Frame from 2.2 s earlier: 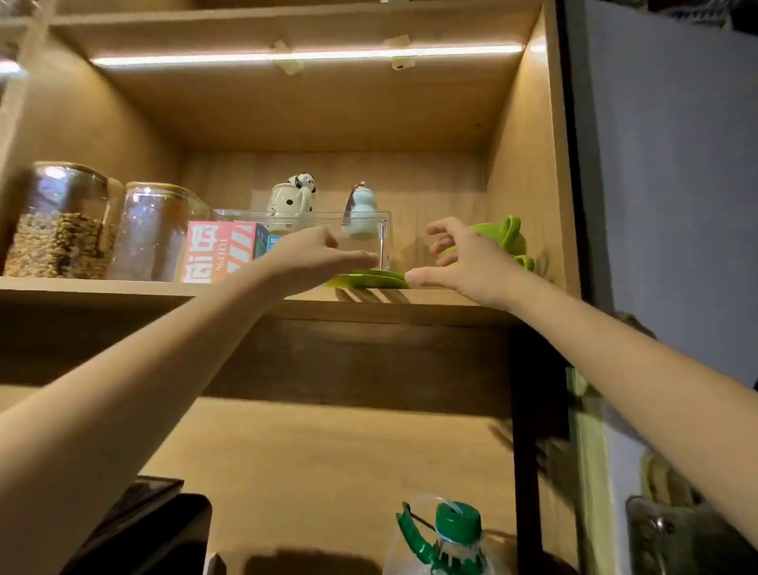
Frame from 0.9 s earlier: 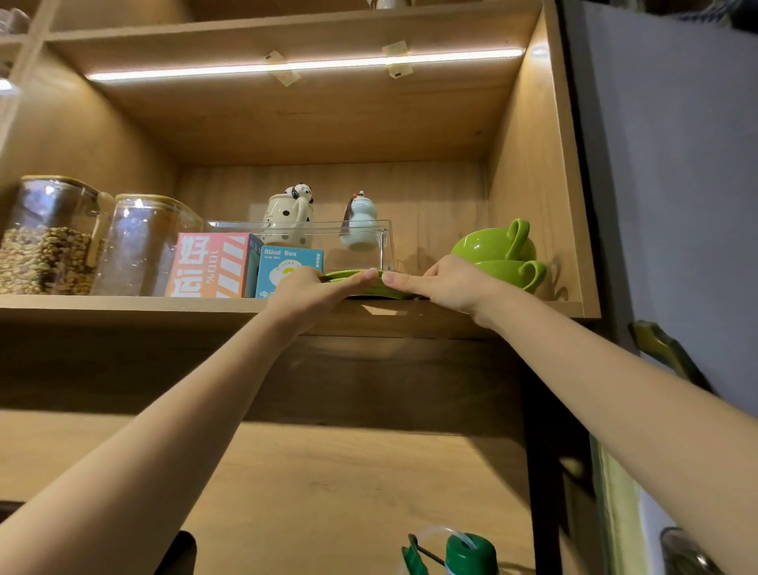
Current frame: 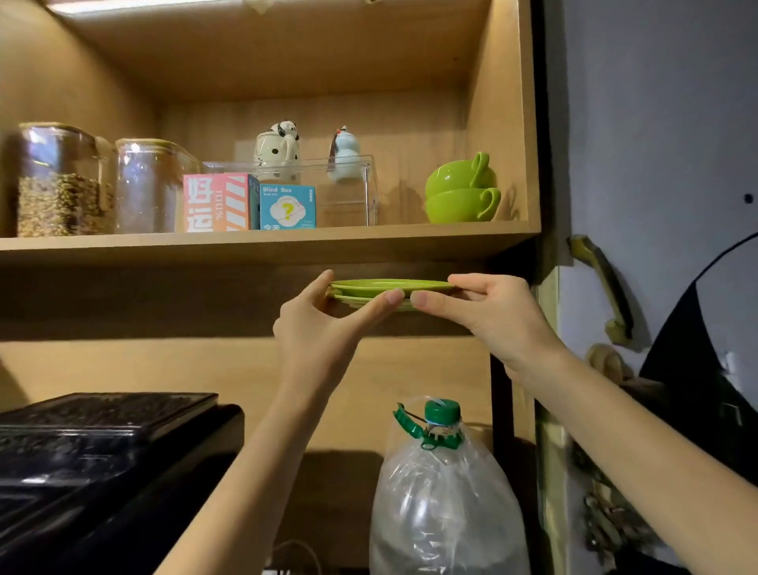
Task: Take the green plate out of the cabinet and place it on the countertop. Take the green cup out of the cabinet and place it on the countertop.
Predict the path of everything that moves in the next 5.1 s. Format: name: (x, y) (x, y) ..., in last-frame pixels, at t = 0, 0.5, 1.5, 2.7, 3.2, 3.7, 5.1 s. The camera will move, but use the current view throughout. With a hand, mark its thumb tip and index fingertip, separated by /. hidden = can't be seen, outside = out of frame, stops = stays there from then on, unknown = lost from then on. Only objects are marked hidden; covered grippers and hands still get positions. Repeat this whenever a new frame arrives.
green saucer: (392, 286) (376, 563) outside outside outside stops
green saucer: (392, 299) outside outside outside outside stops
left hand: (408, 295)/(332, 264) outside/(314, 522) outside outside outside outside/(423, 553) (465, 190)/(431, 209)
right hand: (416, 299)/(441, 271) outside/(422, 566) outside outside outside outside/(447, 541) (488, 174)/(490, 193)

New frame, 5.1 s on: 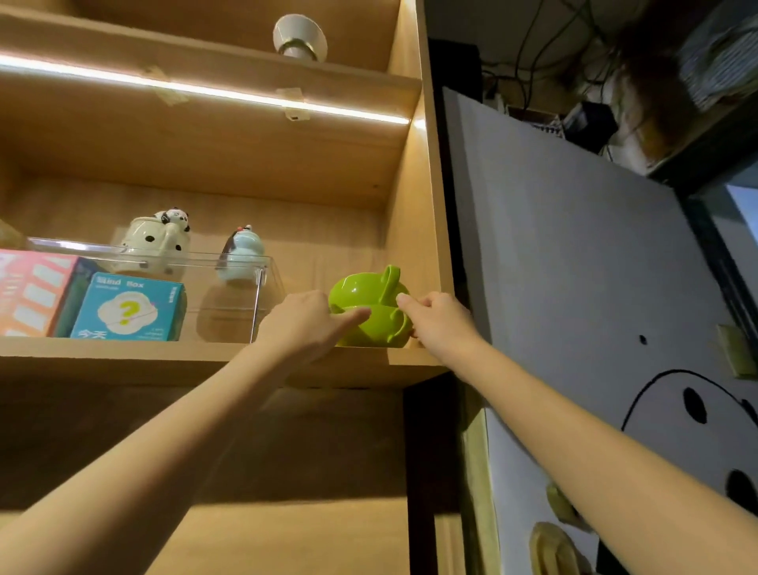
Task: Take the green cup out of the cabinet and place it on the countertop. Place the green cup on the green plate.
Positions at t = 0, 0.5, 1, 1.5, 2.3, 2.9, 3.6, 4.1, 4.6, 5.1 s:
green cup: (368, 292) (364, 290) (355, 263) (341, 322) hidden hidden hidden hidden hidden hidden
green cup: (374, 326) (368, 325) (360, 310) (339, 402) hidden hidden hidden hidden hidden hidden
left hand: (371, 306)/(330, 325) (372, 315)/(341, 331) (371, 292)/(334, 308) (365, 395)/(318, 372) unknown
right hand: (399, 290)/(403, 312) (395, 294)/(393, 311) (401, 272)/(391, 302) (417, 363)/(402, 399) unknown

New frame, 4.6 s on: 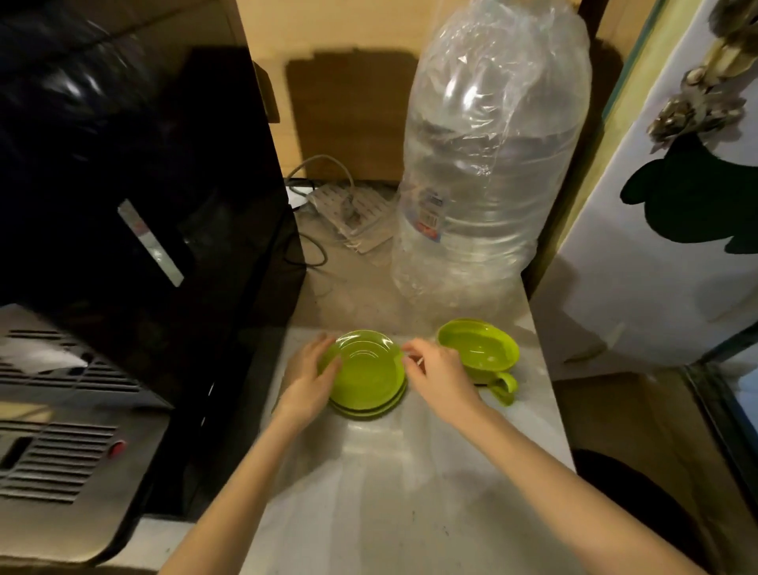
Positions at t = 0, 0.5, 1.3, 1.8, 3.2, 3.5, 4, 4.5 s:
green saucer: (365, 370) (363, 370) (360, 425) (356, 471) stops
green cup: (478, 347) (478, 347) (478, 347) (478, 347) (473, 350) (476, 348) (465, 332) (367, 337)
left hand: (339, 356)/(334, 336) (331, 373)/(326, 365) (320, 415)/(314, 421) (310, 470)/(307, 478) (471, 369)/(442, 317) (476, 362)/(443, 311) (463, 354)/(429, 304) (370, 371)/(340, 334)
right hand: (404, 353)/(399, 345) (395, 368)/(400, 364) (398, 436)/(401, 425) (393, 481)/(396, 471) (520, 345)/(511, 348) (505, 360)/(505, 381) (489, 356)/(484, 375) (395, 363)/(388, 373)

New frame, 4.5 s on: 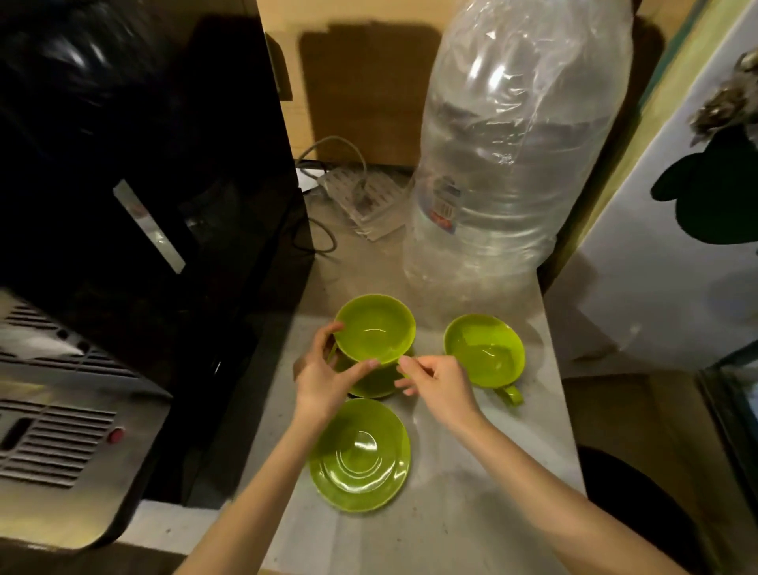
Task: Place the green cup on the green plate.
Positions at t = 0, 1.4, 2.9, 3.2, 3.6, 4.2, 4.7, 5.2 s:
green saucer: (360, 454) (360, 454) (360, 454) (360, 454) (360, 454) (360, 454) (363, 471) (370, 474)
green cup: (374, 330) (370, 350) stops
green cup: (484, 352) (484, 352) (391, 386) (355, 440) (358, 454) (358, 453) (360, 442) (367, 443)
left hand: (376, 365)/(347, 326) (477, 366)/(446, 310) (425, 446)/(363, 354) (385, 496)/(324, 414) (384, 506)/(328, 428) (333, 468)/(310, 423) (317, 472)/(320, 479) (330, 488)/(330, 483)
right hand: (402, 358)/(394, 368) (496, 355)/(491, 344) (433, 424)/(418, 431) (400, 474)/(390, 477) (400, 485)/(390, 478) (411, 463)/(404, 473) (408, 441)/(402, 450) (409, 456)/(414, 456)

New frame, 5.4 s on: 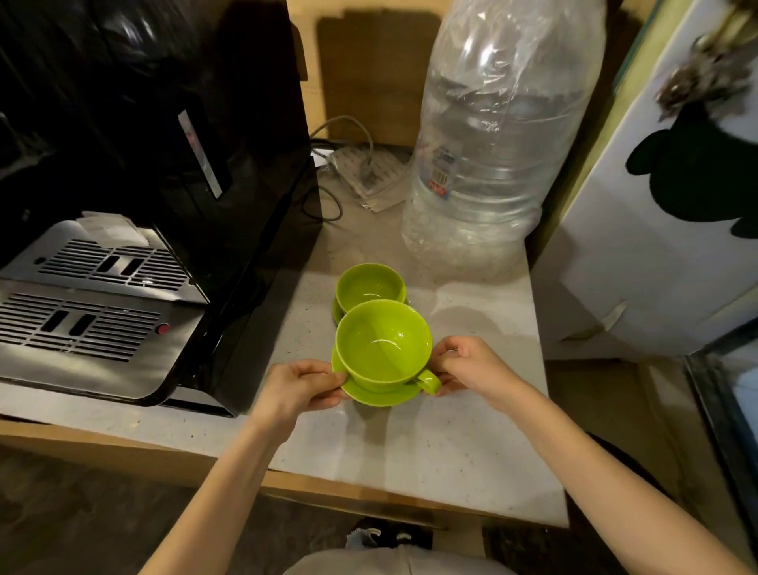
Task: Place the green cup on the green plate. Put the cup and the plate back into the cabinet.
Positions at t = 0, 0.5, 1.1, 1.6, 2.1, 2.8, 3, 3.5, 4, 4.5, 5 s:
green saucer: (379, 389) (467, 215) outside hidden hidden hidden hidden hidden hidden hidden hidden
green cup: (383, 344) (494, 141) outside hidden hidden hidden hidden hidden hidden hidden hidden
left hand: (346, 375)/(348, 374) (424, 191)/(436, 195) outside unknown
right hand: (424, 363)/(426, 362) (552, 182)/(548, 188) outside unknown

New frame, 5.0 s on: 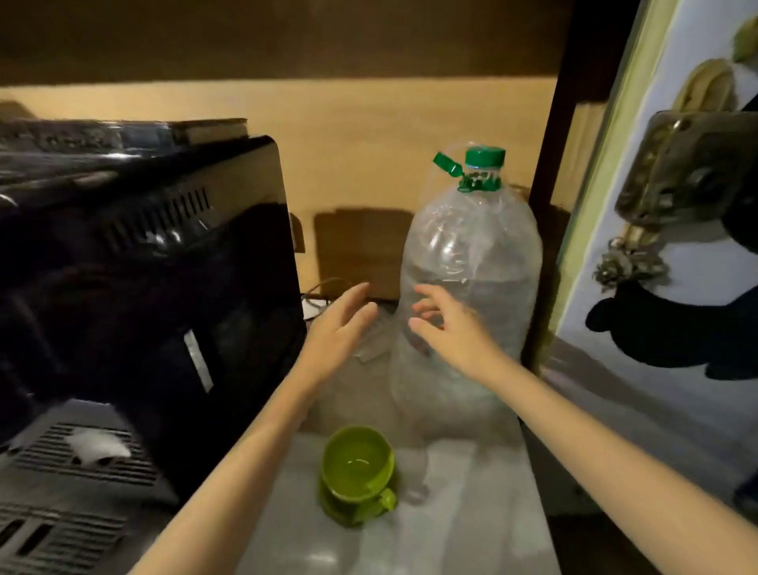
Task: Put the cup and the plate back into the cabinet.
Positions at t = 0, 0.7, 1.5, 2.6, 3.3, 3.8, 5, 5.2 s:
green saucer: (353, 504) (353, 504) (358, 509) (433, 133) outside outside outside outside
green cup: (358, 465) (358, 465) (359, 466) (434, 84) outside outside outside outside
left hand: (376, 302)/(370, 278) (303, 478)/(315, 492) (323, 500)/(324, 493) (367, 127)/(372, 136) outside outside outside outside
right hand: (408, 318)/(410, 284) (404, 457)/(399, 461) (397, 486)/(398, 476) (503, 120)/(497, 128) outside outside outside outside

